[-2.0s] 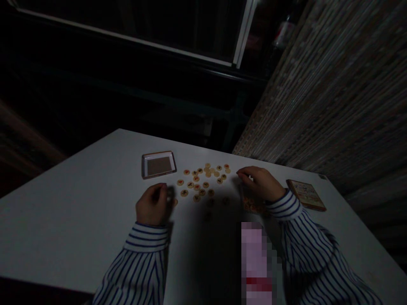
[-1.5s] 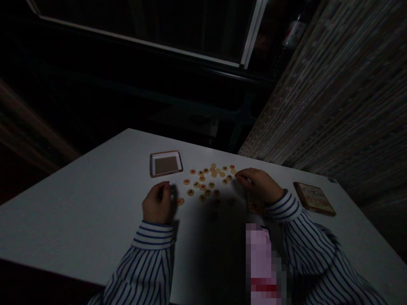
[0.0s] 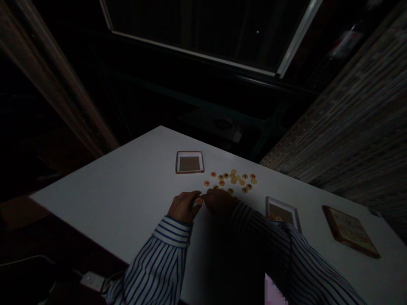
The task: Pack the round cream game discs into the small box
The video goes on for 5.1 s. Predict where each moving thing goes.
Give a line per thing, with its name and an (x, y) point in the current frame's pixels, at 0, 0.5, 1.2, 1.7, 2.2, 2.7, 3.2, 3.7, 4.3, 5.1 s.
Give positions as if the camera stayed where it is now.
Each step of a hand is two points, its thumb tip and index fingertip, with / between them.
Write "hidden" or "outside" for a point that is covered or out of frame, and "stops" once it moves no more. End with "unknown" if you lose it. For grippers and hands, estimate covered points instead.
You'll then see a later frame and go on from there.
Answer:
round cream game disc with red character: (198, 202) (200, 198) (216, 202) (240, 204) (259, 209) (271, 210) hidden hidden hidden hidden
left hand: (201, 202)/(201, 193) (202, 200)/(200, 189) (217, 206)/(217, 194) (241, 208)/(240, 196) (258, 211)/(259, 200) (271, 212)/(272, 204) (289, 221)/(291, 217) (290, 226)/(293, 220) (285, 219)/(285, 215) (279, 212)/(281, 210)
right hand: (206, 202)/(203, 202) (209, 199)/(206, 199) (234, 201)/(231, 203) (259, 207)/(253, 210) (278, 214)/(272, 216) (298, 221)/(289, 218) (294, 223)/(286, 219) (296, 224)/(289, 219) (293, 224)/(287, 214) (287, 219)/(281, 212)

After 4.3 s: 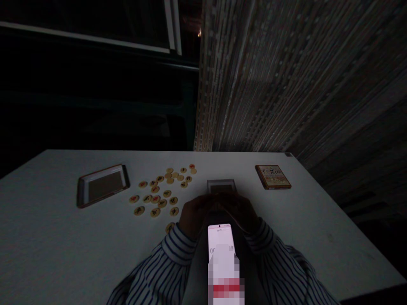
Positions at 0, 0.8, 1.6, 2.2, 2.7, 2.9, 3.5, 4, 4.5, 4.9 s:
left hand: (214, 201)/(217, 197) (208, 198)/(212, 194) (207, 198)/(207, 193) stops
right hand: (221, 203)/(217, 195) (214, 201)/(210, 197) (227, 197)/(226, 195) stops

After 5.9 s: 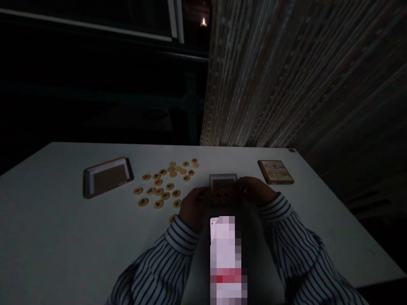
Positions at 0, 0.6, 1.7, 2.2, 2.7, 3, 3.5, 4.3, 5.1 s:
left hand: (208, 195)/(209, 189) (212, 200)/(212, 193) (212, 200)/(213, 194) (213, 200)/(214, 194) (212, 203)/(213, 195) (213, 204)/(214, 195) (214, 206)/(215, 196) (213, 205)/(215, 196) (210, 202)/(211, 195)
right hand: (238, 192)/(233, 189) (237, 195)/(232, 190) (234, 194)/(230, 194) (233, 195)/(231, 193) (244, 199)/(242, 188) (241, 203)/(240, 191) stops

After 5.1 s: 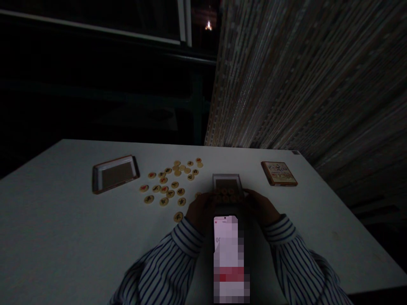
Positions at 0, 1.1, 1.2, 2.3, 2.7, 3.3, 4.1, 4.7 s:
left hand: (213, 201)/(214, 194) (206, 232)/(210, 227) (201, 240)/(204, 236) (125, 223)/(132, 215) (129, 194)/(133, 191) (153, 196)/(160, 190) (155, 198)/(161, 190) (151, 195)/(157, 186)
right hand: (244, 203)/(243, 190) (251, 196)/(248, 191) (251, 197)/(248, 190) (222, 198)/(216, 192) (200, 195)/(198, 191) (170, 194)/(173, 188) (163, 194)/(169, 188) (161, 191)/(166, 186)

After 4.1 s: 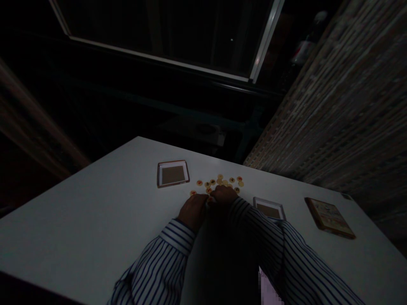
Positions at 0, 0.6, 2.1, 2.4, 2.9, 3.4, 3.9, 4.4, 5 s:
round cream game disc with red character: (210, 200) (211, 198) (213, 204) (221, 209) (237, 214) (250, 212) (264, 208) (281, 205) (291, 198)
left hand: (205, 204)/(210, 198) (204, 201)/(208, 193) (215, 203)/(213, 198) (222, 209)/(220, 203) (240, 214)/(236, 208) (252, 212)/(249, 206) (269, 208)/(262, 203) (288, 207)/(281, 203) (297, 202)/(291, 199)
right hand: (209, 202)/(212, 197) (211, 199)/(212, 195) (259, 205)/(253, 200) (267, 207)/(263, 203) (278, 209)/(273, 206) (288, 206)/(282, 205) (293, 206)/(286, 207) (293, 207)/(287, 207) (300, 204)/(292, 197)

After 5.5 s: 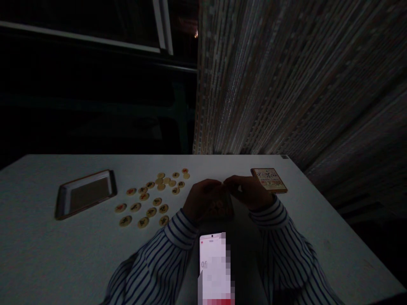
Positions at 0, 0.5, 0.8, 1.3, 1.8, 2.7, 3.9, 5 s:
left hand: (225, 188)/(224, 187) (225, 189)/(224, 186) (226, 191)/(225, 187) (226, 194)/(225, 189) (226, 194)/(225, 190) (223, 198)/(223, 198) (224, 199)/(226, 199) (224, 198)/(225, 201)
right hand: (229, 189)/(224, 187) (230, 194)/(224, 191) (228, 196)/(224, 192) (228, 199)/(227, 195) (227, 201)/(227, 196) (229, 200)/(228, 198) stops

